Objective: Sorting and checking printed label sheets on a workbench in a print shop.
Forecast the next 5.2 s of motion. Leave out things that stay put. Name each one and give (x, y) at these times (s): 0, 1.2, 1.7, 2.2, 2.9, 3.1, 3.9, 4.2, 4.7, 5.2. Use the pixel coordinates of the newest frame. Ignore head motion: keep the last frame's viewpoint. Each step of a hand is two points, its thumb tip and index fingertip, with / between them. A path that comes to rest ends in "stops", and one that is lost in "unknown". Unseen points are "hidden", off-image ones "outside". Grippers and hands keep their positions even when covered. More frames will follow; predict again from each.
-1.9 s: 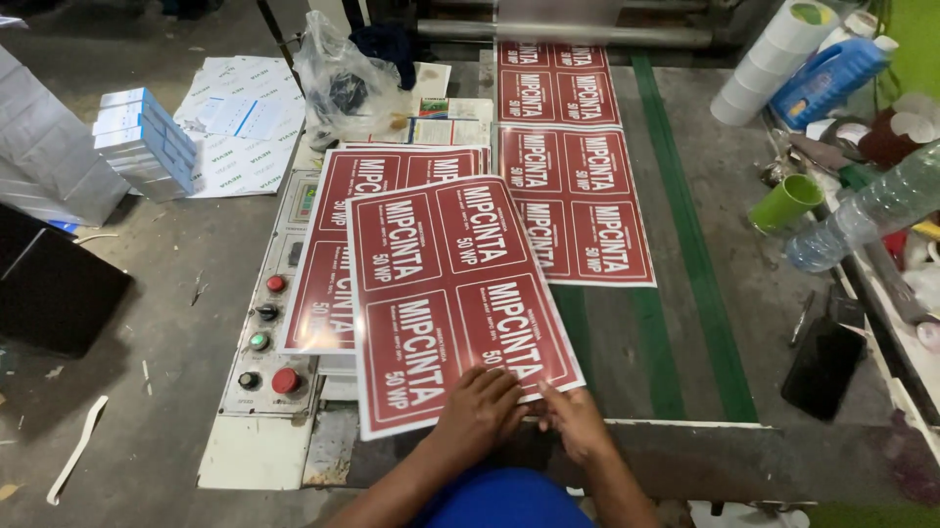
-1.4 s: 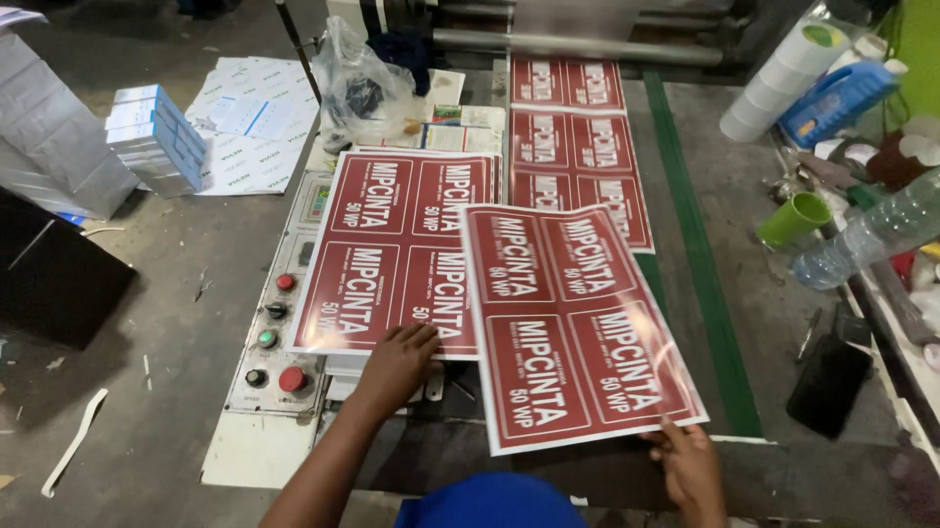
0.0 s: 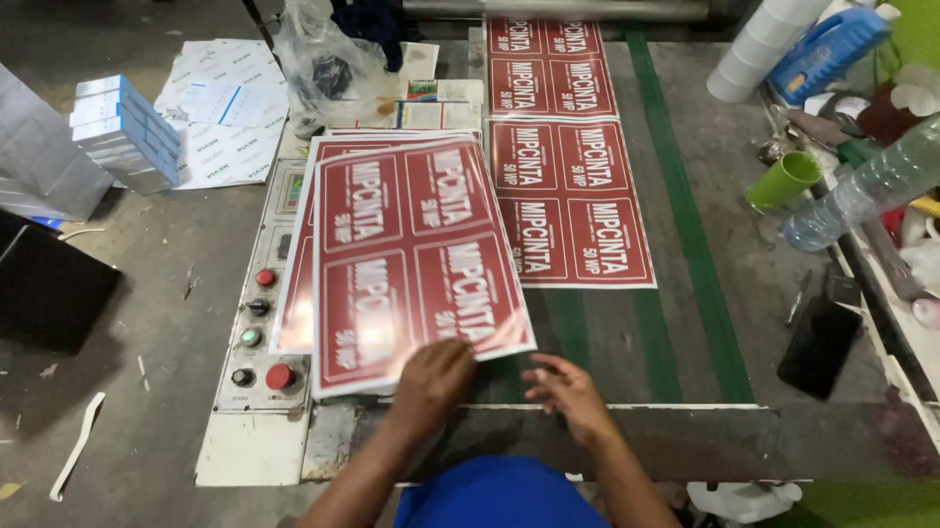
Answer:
red printed label sheet: (416, 258) (585, 283) (557, 54) stops
red printed label sheet: (304, 249) (382, 231) (368, 239) (402, 310) (605, 308) (595, 299) (568, 128) stops
red printed label sheet: hidden hidden hidden (384, 229) (384, 229) (384, 229) (377, 245) (454, 284) (589, 293) (598, 294)
red printed label sheet: hidden hidden hidden hidden hidden hidden hidden (323, 238) (323, 238) (385, 234)
left hand: (470, 372)/(470, 355) (402, 333)/(398, 325) (395, 336)/(392, 325) (512, 393)/(502, 376) (402, 344)/(406, 326) (393, 344)/(403, 321) (405, 335)/(404, 334) (509, 405)/(503, 390) (432, 361)/(421, 322) (405, 329)/(400, 325)
right hand: (541, 373)/(534, 359) (659, 384)/(654, 380) (635, 346)/(625, 341) (539, 359)/(529, 352) (689, 401)/(687, 398) (672, 393)/(671, 389) (594, 371)/(589, 360) (526, 378)/(518, 367) (648, 389)/(649, 387) (650, 388)/(648, 383)

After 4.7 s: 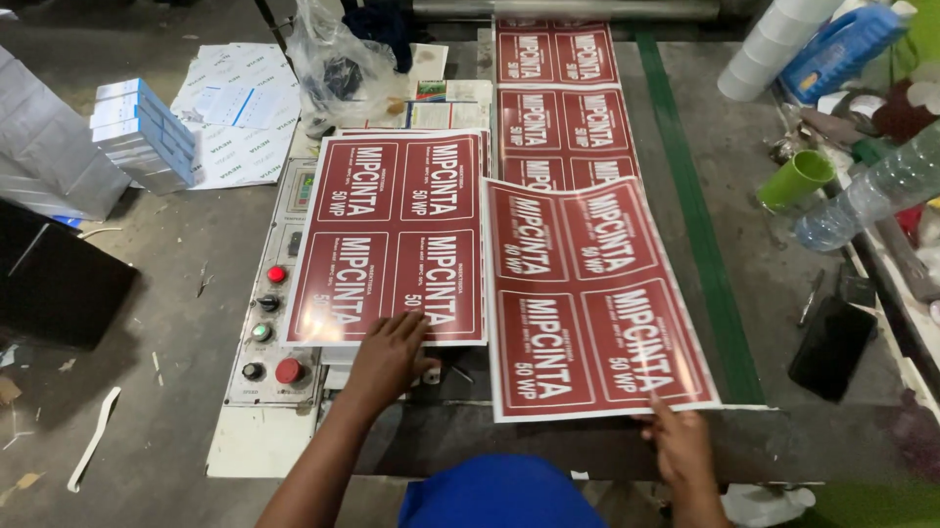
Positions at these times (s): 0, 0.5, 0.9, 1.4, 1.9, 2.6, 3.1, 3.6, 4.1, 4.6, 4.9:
red printed label sheet: (590, 293) (599, 292) (576, 94) stops
red printed label sheet: (394, 232) (391, 233) (385, 241) (430, 261) (507, 311) (597, 311) (578, 156) stops
red printed label sheet: hidden hidden hidden (310, 257) (310, 257) (392, 241) (378, 244) (445, 298) (554, 306) (597, 313) (591, 286)
red printed label sheet: hidden hidden hidden hidden hidden hidden hidden (320, 251) (320, 251) (393, 240) (387, 249)
left hand: (436, 360)/(425, 320) (409, 328)/(404, 323) (390, 320)/(387, 314) (475, 367)/(474, 357) (476, 370)/(477, 354) (417, 329)/(413, 325) (372, 298)/(371, 293) (518, 394)/(514, 374) (446, 363)/(441, 342) (410, 336)/(405, 328) (404, 331)/(400, 323)
right hand: (653, 393)/(653, 391) (654, 391)/(653, 387) (648, 355)/(639, 353) (554, 377)/(546, 361) (593, 392)/(588, 387) (652, 396)/(648, 391) (637, 360)/(629, 353) (536, 387)/(525, 380) (646, 401)/(639, 394) (675, 409)/(671, 402) (658, 366)/(653, 364)

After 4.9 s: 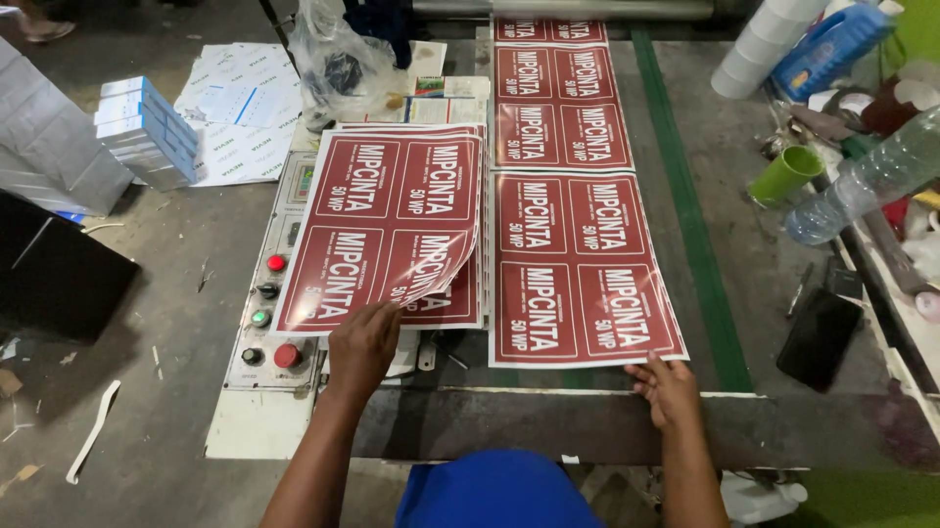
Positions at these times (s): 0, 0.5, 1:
red printed label sheet: (580, 264) (577, 197) (577, 197)
red printed label sheet: (382, 230) (439, 268) (509, 296)
left hand: (399, 313)/(394, 306) (494, 376)/(492, 362) (457, 335)/(457, 327)
right hand: (653, 352)/(648, 351) (557, 375)/(552, 361) (607, 382)/(601, 372)

